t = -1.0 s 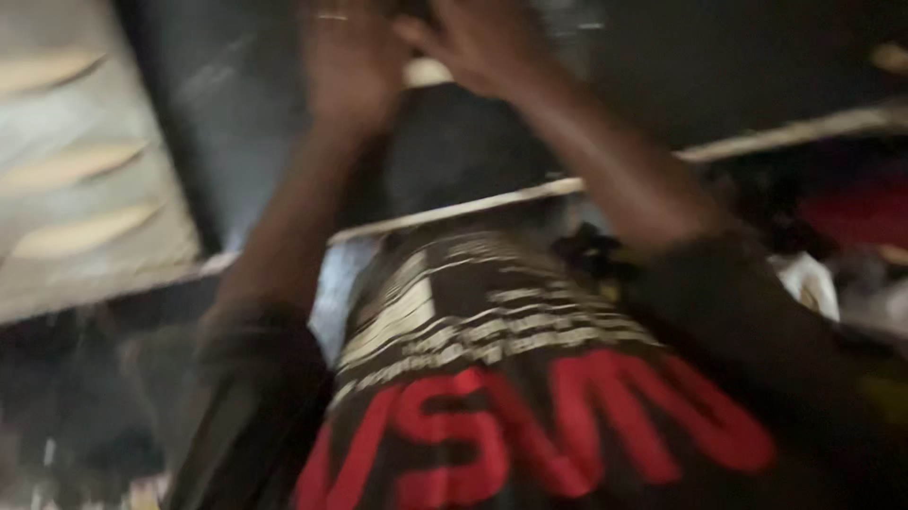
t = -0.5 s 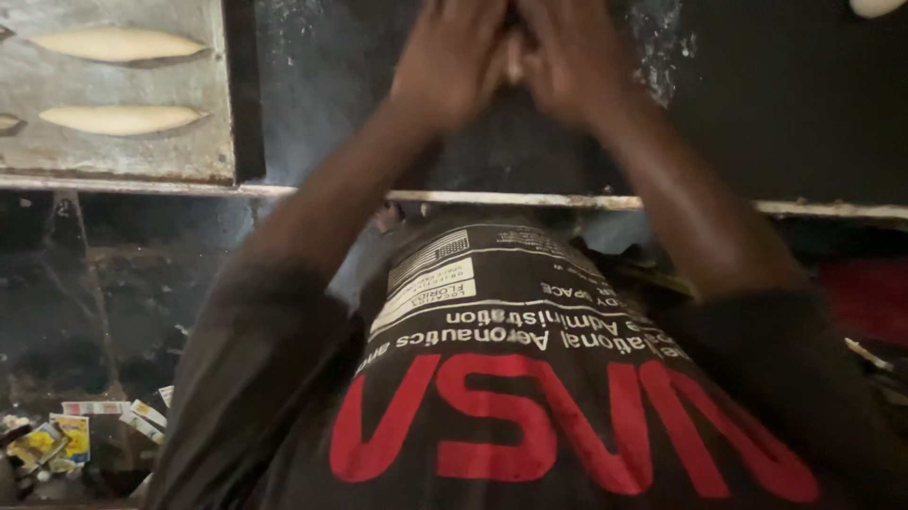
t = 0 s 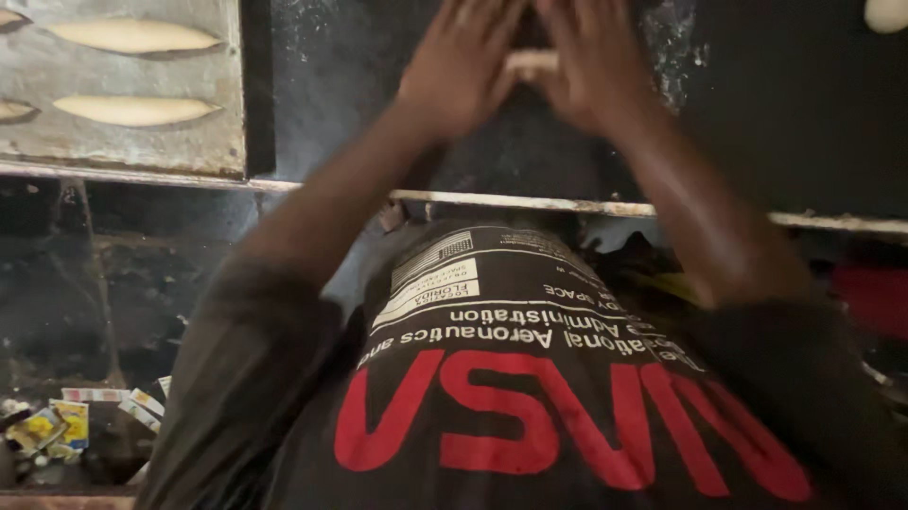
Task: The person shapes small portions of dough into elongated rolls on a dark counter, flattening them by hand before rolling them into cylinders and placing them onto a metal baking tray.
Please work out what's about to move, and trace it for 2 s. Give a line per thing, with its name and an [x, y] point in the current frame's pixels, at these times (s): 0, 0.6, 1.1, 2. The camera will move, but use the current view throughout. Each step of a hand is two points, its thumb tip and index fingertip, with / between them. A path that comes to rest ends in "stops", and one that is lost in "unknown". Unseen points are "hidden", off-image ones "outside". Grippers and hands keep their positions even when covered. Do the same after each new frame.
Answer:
elongated piece of dough: [531, 61] [517, 85] [509, 71] [496, 47]
left hand: [522, 69]/[521, 7] [515, 97]/[506, 64] [505, 93]/[487, 31] [496, 38]/outside

